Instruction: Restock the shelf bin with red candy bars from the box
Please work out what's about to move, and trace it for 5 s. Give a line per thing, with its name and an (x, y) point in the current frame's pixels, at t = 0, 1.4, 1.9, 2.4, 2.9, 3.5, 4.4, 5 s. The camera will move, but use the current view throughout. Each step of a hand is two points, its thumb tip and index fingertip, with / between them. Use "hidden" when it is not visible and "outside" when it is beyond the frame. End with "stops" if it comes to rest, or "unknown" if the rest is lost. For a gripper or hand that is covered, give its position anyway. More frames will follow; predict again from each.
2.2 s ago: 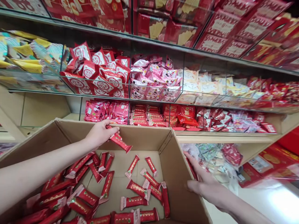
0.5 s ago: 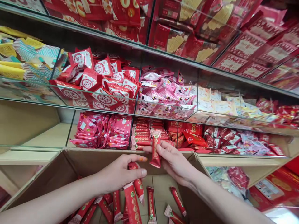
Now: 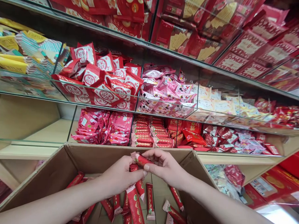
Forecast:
red candy bar: (144, 162) (141, 143) (141, 158) (143, 154) (137, 170) (143, 157) hidden hidden
red candy bar: (139, 185) (130, 156) (125, 162) (120, 169) (125, 178) (131, 191) (127, 189) (131, 169)
red candy bar: (135, 206) (131, 185) (125, 191) (115, 198) (113, 208) (124, 207) (120, 203) hidden
left hand: (147, 171)/(146, 174) (135, 147)/(135, 141) (135, 157)/(134, 149) (135, 152)/(138, 151) (138, 177)/(141, 171) (144, 170)/(144, 164) (138, 162)/(139, 163) (132, 147)/(134, 146)
right hand: (146, 163)/(144, 155) (145, 141)/(142, 138) (149, 164)/(146, 155) (152, 152)/(150, 159) (147, 165)/(141, 164) (147, 150)/(145, 149) (155, 125)/(152, 122) (132, 184)/(131, 176)

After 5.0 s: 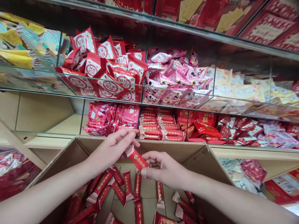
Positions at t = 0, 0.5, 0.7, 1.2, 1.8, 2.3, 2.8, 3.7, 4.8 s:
red candy bar: (138, 159) (148, 147) (146, 145) (145, 149) hidden hidden hidden hidden hidden
red candy bar: (138, 184) (138, 184) (138, 184) (138, 184) (138, 184) (138, 184) (137, 183) (147, 150) (144, 149)
left hand: (138, 138)/(140, 138) (138, 143)/(138, 133) (138, 147)/(139, 132) (136, 142)/(136, 137) (143, 152)/(144, 148) unknown
right hand: (139, 174)/(138, 166) (155, 155)/(157, 149) (153, 155)/(154, 141) (152, 159)/(151, 150) (172, 121)/(171, 121) (170, 122)/(170, 121) (146, 216)/(145, 218) (157, 152)/(155, 151) (160, 152)/(156, 142)

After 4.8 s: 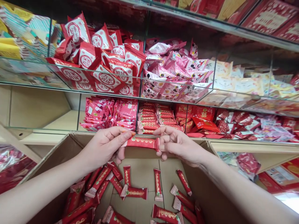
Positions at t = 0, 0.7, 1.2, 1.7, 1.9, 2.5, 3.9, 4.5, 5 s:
red candy bar: (143, 143) (142, 137) (141, 135) (143, 140) (143, 141) (156, 119) hidden hidden hidden
red candy bar: (135, 192) (135, 192) (135, 192) (135, 192) (135, 192) (135, 192) (135, 192) (137, 176) (136, 157)
left hand: (131, 134)/(133, 138) (131, 132)/(131, 136) (133, 138)/(131, 127) (134, 139)/(132, 126) (135, 139)/(132, 129) (137, 144)/(136, 138) (127, 193)/(136, 185) (135, 189)/(138, 182) (144, 165)/(139, 167)
right hand: (158, 146)/(155, 136) (159, 136)/(160, 142) (158, 139)/(155, 130) (155, 146)/(155, 133) (157, 140)/(157, 137) (162, 122)/(163, 120) (143, 205)/(142, 191) (144, 180)/(141, 175) (146, 155)/(147, 158)

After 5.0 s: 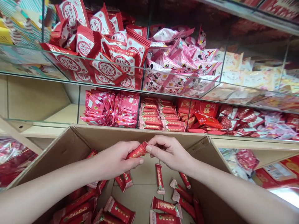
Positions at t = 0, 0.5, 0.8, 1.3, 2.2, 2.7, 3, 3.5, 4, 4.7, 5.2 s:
red candy bar: (137, 151) (140, 146) (145, 133) (146, 130) (149, 128) hidden hidden hidden hidden hidden hidden
red candy bar: hidden hidden hidden hidden hidden hidden hidden hidden hidden (140, 165) (147, 154)
left hand: (145, 160)/(140, 162) (145, 154)/(145, 146) (137, 132)/(135, 132) (136, 129)/(136, 133) (140, 136)/(141, 142) (145, 161)/(146, 166) unknown
right hand: (148, 149)/(148, 152) (153, 137)/(152, 138) (159, 129)/(157, 132) (163, 126)/(162, 131) (161, 133)/(157, 128) (151, 109)/(149, 109) (151, 110)/(149, 109) (149, 117)/(146, 117) (145, 177)/(148, 175) (143, 169)/(139, 163) (149, 154)/(147, 150)

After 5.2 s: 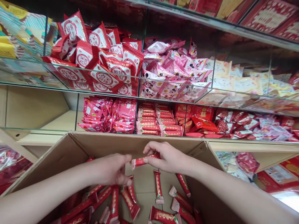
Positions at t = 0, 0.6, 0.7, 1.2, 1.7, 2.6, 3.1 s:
red candy bar: (145, 161) (142, 142) (141, 143) (144, 143) (144, 141) (143, 139) (162, 114)
left hand: (132, 183)/(135, 168) (133, 138)/(138, 144) (135, 138)/(138, 145) (135, 139)/(134, 145) (134, 139)/(134, 143) (136, 141)/(138, 139) (138, 147)/(141, 142)
right hand: (147, 160)/(145, 156) (151, 138)/(145, 144) (151, 136)/(147, 144) (153, 134)/(149, 140) (151, 138)/(149, 140) (152, 135)/(150, 140) (167, 118)/(164, 112)

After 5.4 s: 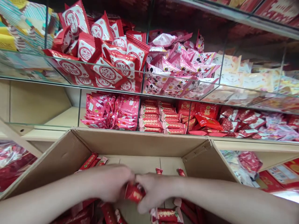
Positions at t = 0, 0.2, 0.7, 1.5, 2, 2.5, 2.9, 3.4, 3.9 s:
red candy bar: (135, 193) (147, 173) (147, 169) (141, 152) (150, 148) (148, 149) (146, 144) (149, 147) (154, 115)
red candy bar: hidden (133, 164) (137, 159) (146, 160) (131, 163) (127, 170) (127, 164) (122, 174) (129, 152)
red candy bar: hidden hidden hidden (142, 166) (119, 182) (115, 187) (113, 184) (105, 190) (116, 169)
left hand: (130, 185)/(127, 185) (130, 185)/(144, 159) (152, 163)/(148, 150) (144, 157)/(145, 142) (132, 151)/(140, 148) (141, 140)/(136, 153) (143, 142)/(138, 150) (144, 150)/(134, 158) (142, 133)/(135, 142)
right hand: (141, 219)/(134, 199) (151, 193)/(142, 177) (142, 182)/(136, 154) (138, 172)/(136, 148) (148, 154)/(149, 149) (149, 145)/(152, 149) (150, 146)/(150, 143) (154, 149)/(152, 144) (159, 117)/(159, 114)

